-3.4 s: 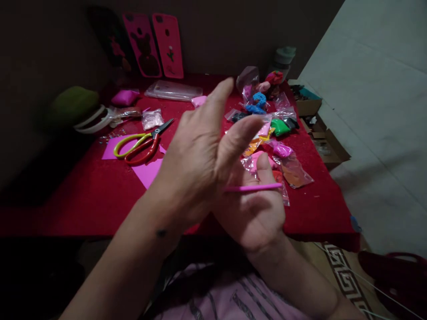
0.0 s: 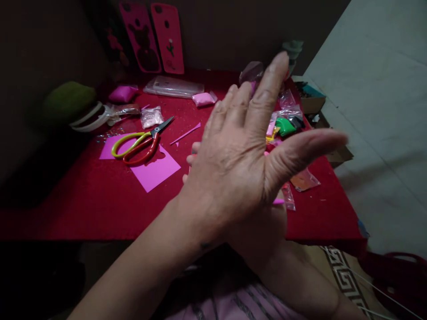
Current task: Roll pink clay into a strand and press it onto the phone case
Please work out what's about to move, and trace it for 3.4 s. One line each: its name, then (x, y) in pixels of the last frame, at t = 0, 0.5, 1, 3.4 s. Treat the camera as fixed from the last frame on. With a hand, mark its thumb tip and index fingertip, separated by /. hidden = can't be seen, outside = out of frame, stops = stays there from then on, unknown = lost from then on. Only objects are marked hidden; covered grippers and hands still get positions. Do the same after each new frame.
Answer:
pink clay strand: (278, 202) (285, 217) (275, 194) (201, 194)

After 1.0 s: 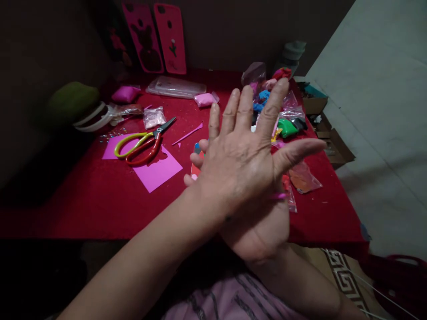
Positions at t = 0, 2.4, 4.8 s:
pink clay strand: (278, 196) (203, 195) hidden
left hand: (343, 147)/(280, 87) (382, 238)/(311, 127) (318, 156)/(279, 89)
right hand: (271, 153)/(241, 127) (273, 177)/(230, 135) (268, 160)/(235, 136)

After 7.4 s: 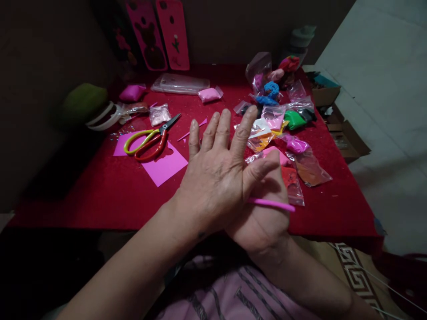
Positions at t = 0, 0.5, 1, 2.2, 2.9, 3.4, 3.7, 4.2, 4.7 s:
pink clay strand: (266, 203) (249, 192) (270, 202) (272, 211) (252, 187) (283, 200) (282, 205) (258, 195) (251, 227)
left hand: (285, 158)/(254, 111) (266, 130)/(243, 92) (290, 152)/(266, 105) (279, 171)/(260, 126) (265, 133)/(246, 99) (293, 159)/(269, 117) (298, 163)/(271, 115) (275, 125)/(249, 89) (282, 139)/(258, 102)
right hand: (275, 146)/(235, 125) (260, 149)/(211, 132) unknown

